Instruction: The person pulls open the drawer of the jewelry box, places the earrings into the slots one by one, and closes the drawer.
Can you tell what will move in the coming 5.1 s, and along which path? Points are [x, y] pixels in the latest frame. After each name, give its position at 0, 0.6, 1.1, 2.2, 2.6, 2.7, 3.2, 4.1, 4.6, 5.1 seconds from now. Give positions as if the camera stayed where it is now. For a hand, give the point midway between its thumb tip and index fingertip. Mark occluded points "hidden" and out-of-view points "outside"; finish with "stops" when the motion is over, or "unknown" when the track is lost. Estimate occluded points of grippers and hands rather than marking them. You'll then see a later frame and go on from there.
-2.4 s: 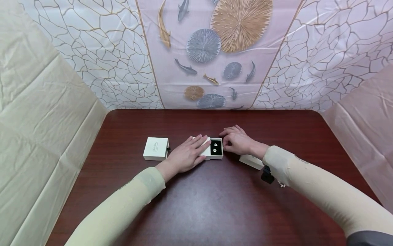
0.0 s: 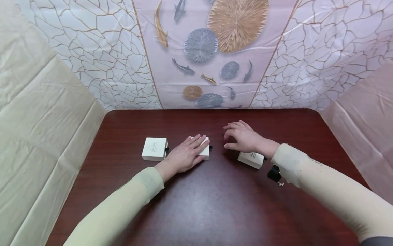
white drawer jewelry box: [252, 156] [252, 156] [252, 154] [252, 154] [244, 151] [243, 151] [239, 149] stops
left hand: [211, 148] [211, 149] [209, 148] [208, 165] unknown
right hand: [229, 143] [244, 145] [249, 150] [251, 155] [244, 153] [243, 153] [239, 150] [257, 147] stops

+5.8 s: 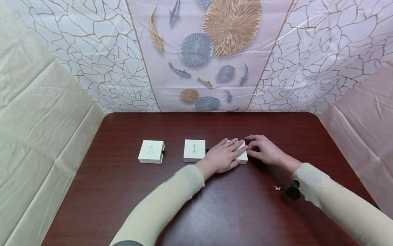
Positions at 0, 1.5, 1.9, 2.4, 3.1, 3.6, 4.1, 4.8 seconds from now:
right hand: [250, 152] [259, 152] [263, 152] [263, 152] [272, 159] [277, 173] [279, 185] [279, 183]

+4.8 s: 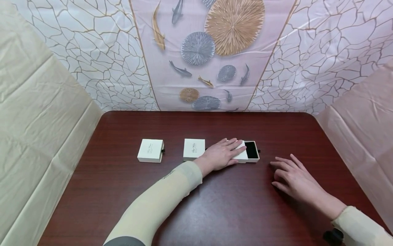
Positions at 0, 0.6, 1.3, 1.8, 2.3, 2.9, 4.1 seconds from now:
small stud earring: hidden hidden hidden hidden hidden [263, 158] [251, 147]
right hand: [278, 182] [279, 181] [274, 174] [275, 172] [274, 172] [268, 159] [255, 148]

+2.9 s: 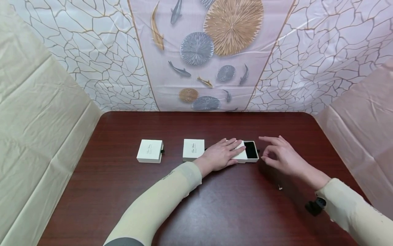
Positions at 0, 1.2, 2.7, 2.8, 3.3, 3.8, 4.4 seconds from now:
small stud earring: [262, 158] [250, 147] stops
right hand: [267, 159] [254, 148] [255, 148] [254, 148] [262, 151] [272, 163] [278, 177]

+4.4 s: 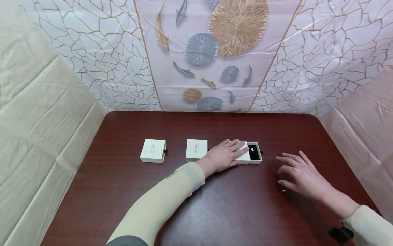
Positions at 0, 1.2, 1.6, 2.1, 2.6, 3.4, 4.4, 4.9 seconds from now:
small stud earring: [284, 190] hidden hidden hidden hidden hidden [264, 159] [257, 154]
right hand: [282, 178] [285, 188] [288, 189] [291, 190] [293, 189] [292, 186] [268, 161] [262, 154]

